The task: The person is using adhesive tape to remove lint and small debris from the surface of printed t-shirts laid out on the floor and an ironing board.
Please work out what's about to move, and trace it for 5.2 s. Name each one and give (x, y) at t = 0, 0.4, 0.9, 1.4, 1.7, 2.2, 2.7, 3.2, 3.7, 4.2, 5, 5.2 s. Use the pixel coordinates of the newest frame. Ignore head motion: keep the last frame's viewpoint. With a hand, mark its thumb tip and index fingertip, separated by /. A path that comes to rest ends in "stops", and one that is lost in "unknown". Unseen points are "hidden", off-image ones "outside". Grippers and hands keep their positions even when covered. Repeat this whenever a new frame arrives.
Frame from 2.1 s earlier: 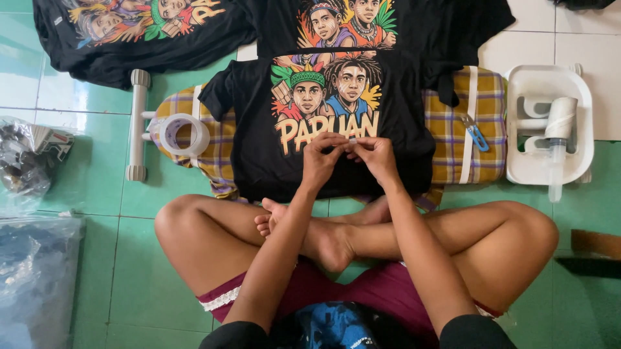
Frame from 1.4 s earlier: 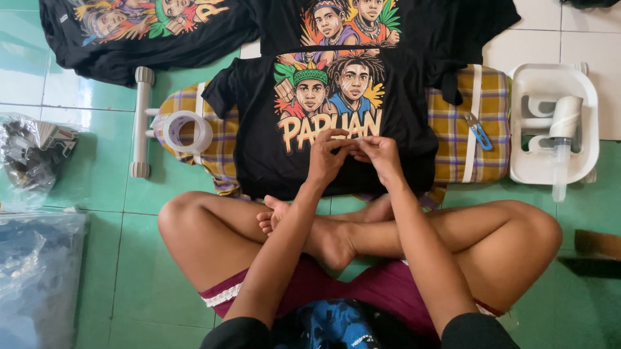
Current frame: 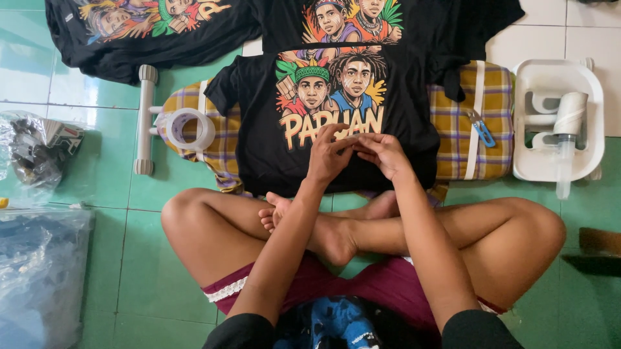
left hand: (350, 143)/(357, 139) (358, 145)/(361, 135) (356, 141)/(349, 134) (349, 136)/(346, 131) (346, 137)/(344, 137) (342, 139)/(346, 132) (350, 139)/(349, 128) (353, 139)/(349, 127) (349, 137)/(348, 132) (349, 140)/(346, 124) (352, 142)/(349, 125) (353, 144)/(355, 129)
right hand: (361, 138)/(358, 137) (359, 136)/(358, 134) (357, 135)/(358, 130) (353, 138)/(354, 132) (349, 140)/(351, 132) (348, 139)/(348, 138) (348, 144)/(349, 134) (350, 142)/(347, 134) (351, 138)/(348, 135) (348, 144)/(347, 139) (356, 138)/(350, 140) (360, 135)/(354, 141)

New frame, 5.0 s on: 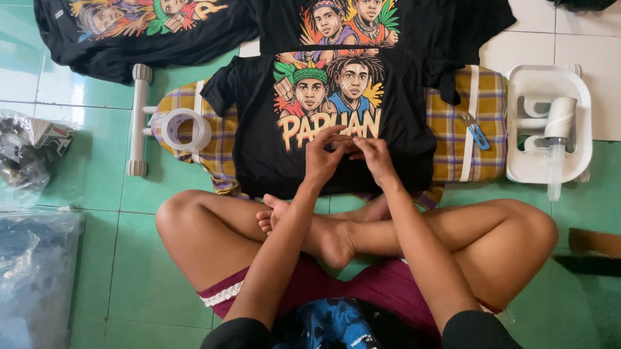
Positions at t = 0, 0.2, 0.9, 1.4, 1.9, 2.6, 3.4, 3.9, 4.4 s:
left hand: (350, 145)/(347, 127) (350, 146)/(352, 131) (355, 150)/(351, 129) (351, 147)/(349, 138) (348, 143)/(347, 132) (352, 149)/(350, 145) (353, 146)/(357, 134) (354, 143)/(357, 127) (274, 126)/(272, 117)
right hand: (353, 140)/(346, 142) (357, 138)/(351, 144) (354, 142)/(352, 145) (358, 137)/(355, 138) (356, 140)/(354, 141) (353, 147)/(352, 151) (356, 144)/(351, 141) (358, 141)/(355, 139) (341, 142)/(357, 119)

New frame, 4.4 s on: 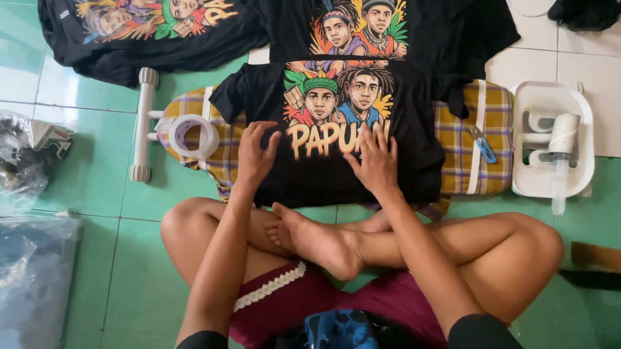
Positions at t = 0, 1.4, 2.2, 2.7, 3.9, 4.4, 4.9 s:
black Papuan printed t-shirt: (341, 111) (341, 111) (341, 111) (341, 111) (342, 107) (335, 112) (344, 135)
left hand: (281, 134)/(279, 125) (315, 157)/(291, 112) (316, 157)/(292, 111) (301, 153)/(277, 118) (253, 139)/(253, 136) (249, 150)/(245, 148) (244, 168)/(239, 171)
right hand: (346, 151)/(363, 129) (368, 138)/(377, 119) (332, 144)/(352, 116) (324, 136)/(340, 108) (405, 140)/(425, 107) (418, 146)/(440, 115) (432, 161)/(455, 122)

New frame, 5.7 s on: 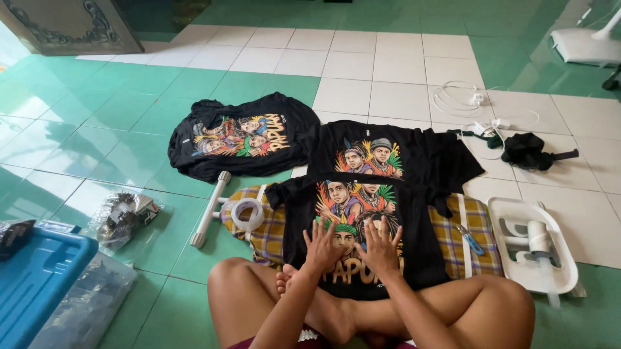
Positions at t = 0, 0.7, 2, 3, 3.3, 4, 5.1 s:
right hand: (355, 243)/(366, 226) (349, 245)/(360, 222) (356, 242)/(370, 223) (356, 245)/(369, 225) (355, 242)/(368, 223) (352, 242)/(366, 223) (346, 225)/(356, 202)

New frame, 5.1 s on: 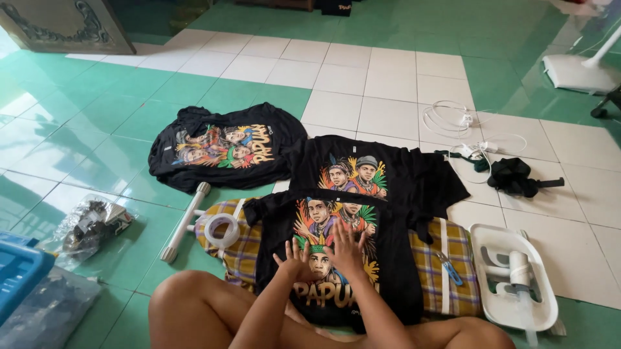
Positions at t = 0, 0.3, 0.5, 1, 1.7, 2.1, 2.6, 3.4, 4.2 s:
left hand: (318, 270)/(307, 242) (325, 279)/(308, 245) (325, 279)/(308, 244) (326, 266)/(313, 247) (327, 269)/(308, 239) (325, 264)/(311, 238) (326, 252)/(314, 230) (346, 249)/(345, 235) (297, 258)/(284, 232)
right hand: (325, 244)/(336, 221) (338, 250)/(355, 225) (342, 258)/(354, 233) (359, 244)/(373, 224) (346, 251)/(358, 227) (344, 243)/(351, 229) (336, 253)/(345, 231) (365, 243)/(370, 222) (361, 244)/(372, 224)

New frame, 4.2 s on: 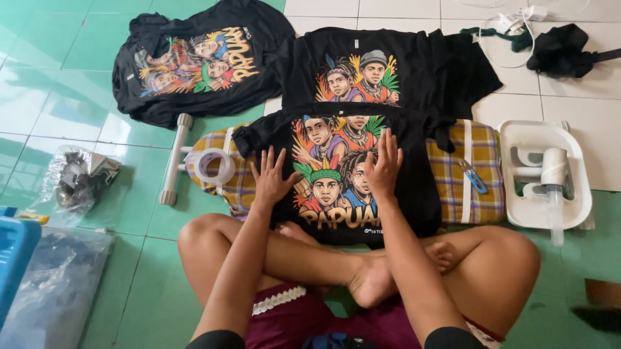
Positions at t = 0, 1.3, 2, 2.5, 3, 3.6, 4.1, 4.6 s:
left hand: (301, 175)/(283, 149) (298, 195)/(269, 153) stops
right hand: (369, 153)/(380, 130) (331, 179)/(341, 150) (318, 200)/(325, 172) (310, 209)/(309, 182) (313, 198)/(314, 171) (348, 164)/(361, 145) (345, 172)/(357, 155) (345, 172)/(353, 155)

